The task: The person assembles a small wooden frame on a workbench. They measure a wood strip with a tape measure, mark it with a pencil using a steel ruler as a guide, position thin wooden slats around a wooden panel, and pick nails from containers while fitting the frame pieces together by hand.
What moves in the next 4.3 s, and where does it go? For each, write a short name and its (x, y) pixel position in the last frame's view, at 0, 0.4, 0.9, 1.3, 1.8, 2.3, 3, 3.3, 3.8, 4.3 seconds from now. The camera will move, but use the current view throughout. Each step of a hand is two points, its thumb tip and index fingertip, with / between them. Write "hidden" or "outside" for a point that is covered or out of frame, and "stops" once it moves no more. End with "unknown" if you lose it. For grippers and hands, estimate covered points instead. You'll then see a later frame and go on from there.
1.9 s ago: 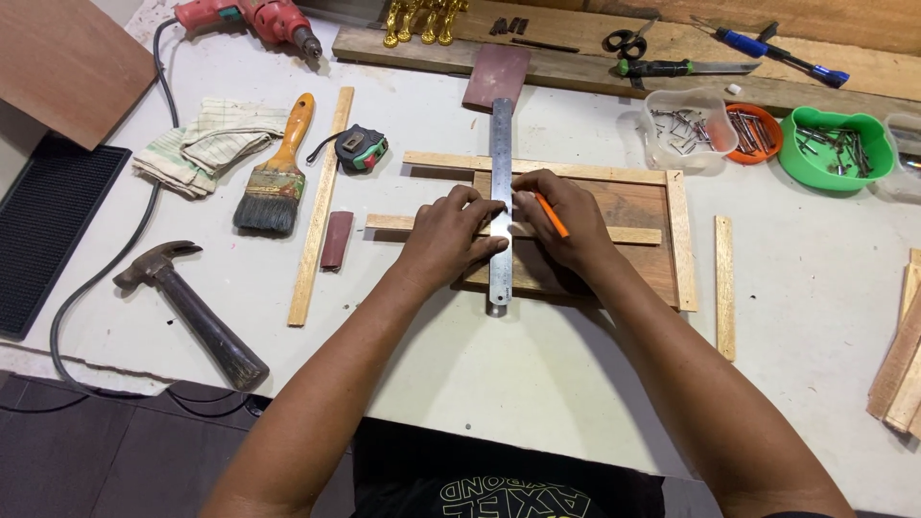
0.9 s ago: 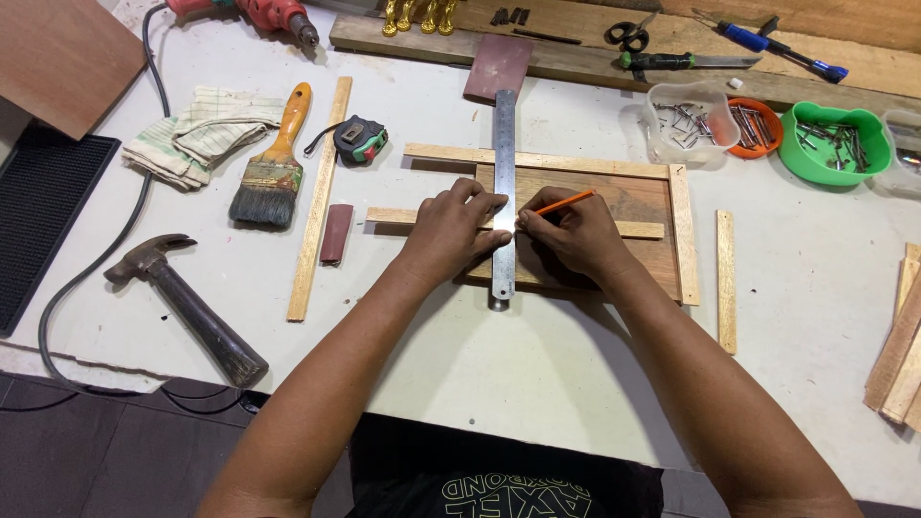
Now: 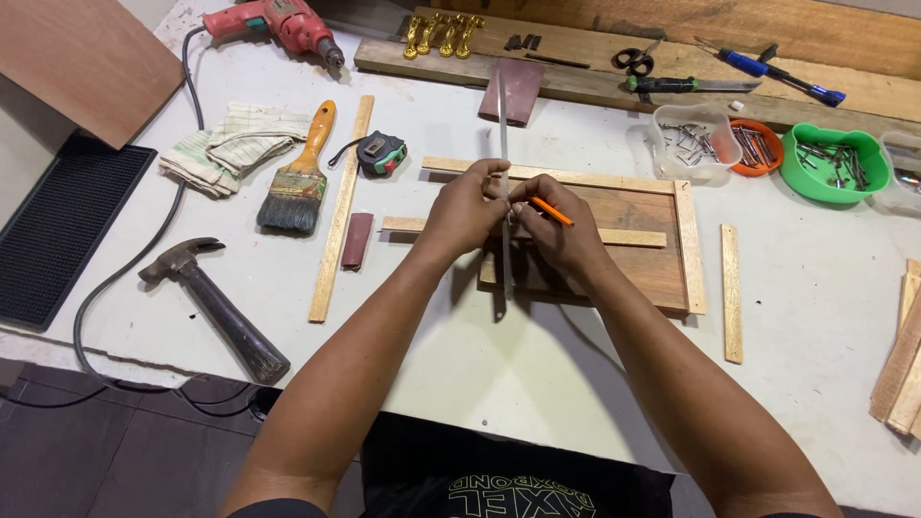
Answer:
steel ruler: (504, 187) (480, 195) (538, 180) (519, 203) (493, 195) (507, 214) stops
orange pencil: (550, 210) (521, 243) (568, 247) (584, 250) (544, 227) (558, 236) stops
long thin wooden slat: (524, 232) (515, 228) (565, 227) (583, 230) (585, 231) (586, 235) (590, 234) stops
left hand: (507, 204)/(503, 165) (474, 206)/(481, 184) (527, 197)/(531, 174) (514, 213)/(511, 194) (489, 209)/(485, 186) (498, 244)/(506, 214) (515, 260)/(514, 209) stops
right hand: (517, 208)/(515, 200) (500, 240)/(504, 222) (543, 239)/(544, 213) (565, 241)/(565, 227) (525, 225)/(524, 209) (527, 233)/(530, 213) stops

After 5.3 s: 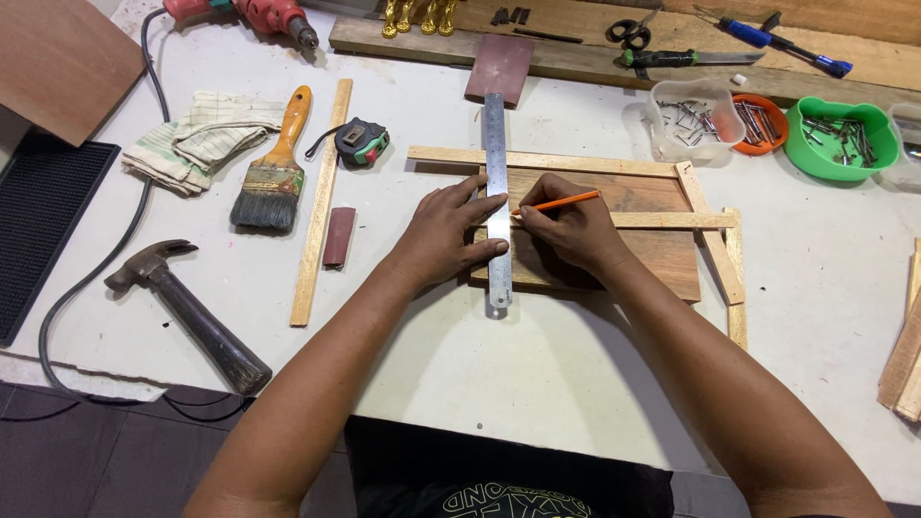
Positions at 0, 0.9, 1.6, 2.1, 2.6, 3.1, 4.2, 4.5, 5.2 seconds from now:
steel ruler: (497, 200) (498, 199) (500, 207) (500, 207) (500, 207) (495, 202) (757, 207) (872, 273) (868, 279)
orange pencil: (558, 203) (571, 185) (513, 173) (569, 128) (566, 125) (586, 119) stops
left hand: (506, 251)/(503, 196) (508, 246)/(505, 193) (508, 185)/(497, 150) (553, 129)/(552, 124) (553, 132)/(548, 117) (502, 176)/(480, 169) (734, 195)/(732, 168) (850, 252)/(860, 227) (856, 262)/(852, 251)
right hand: (519, 213)/(531, 212) (534, 187)/(530, 191) (521, 184)/(527, 176) (584, 130)/(583, 127) (582, 131)/(579, 120) (505, 196)/(508, 190) (733, 226)/(762, 195) (844, 274)/(878, 254) (870, 284)/(885, 253)

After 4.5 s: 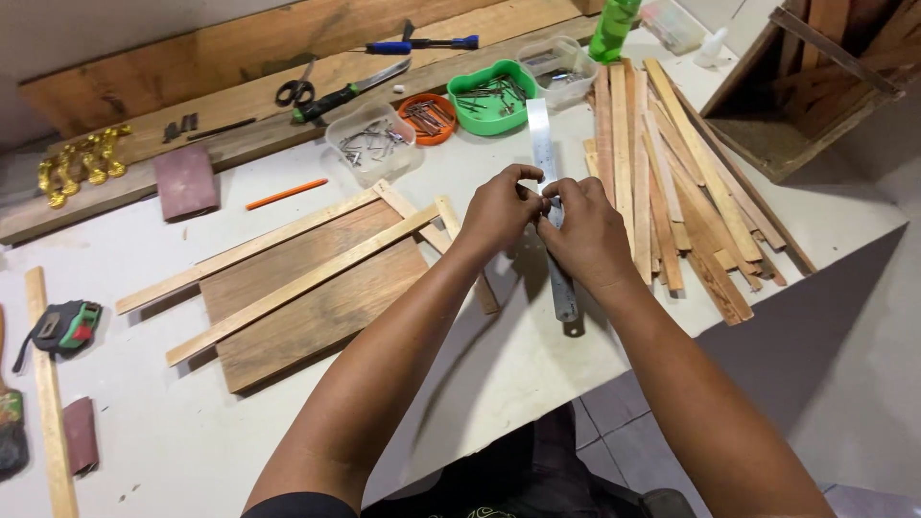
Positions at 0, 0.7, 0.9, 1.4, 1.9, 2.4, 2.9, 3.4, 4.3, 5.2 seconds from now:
long thin wooden slat: (309, 282) (309, 282) (309, 282) (319, 280) (300, 312) (295, 316) (314, 295) (301, 293) (299, 310) (292, 313)
left hand: (537, 197)/(537, 174) (556, 198)/(554, 190) (527, 190)/(523, 178) (359, 274)/(347, 251) (328, 302)/(327, 291) (372, 348)/(339, 273) (382, 325)/(355, 255) (396, 262)/(389, 241) (401, 277)/(400, 264) (433, 276)/(410, 260)
right hand: (539, 218)/(549, 192) (571, 211)/(566, 183) (530, 209)/(529, 181) (382, 256)/(373, 241) (359, 293)/(355, 275) (375, 315)/(371, 270) (389, 313)/(384, 260) (431, 217)/(433, 201) (422, 214)/(418, 200) (415, 212)/(410, 198)

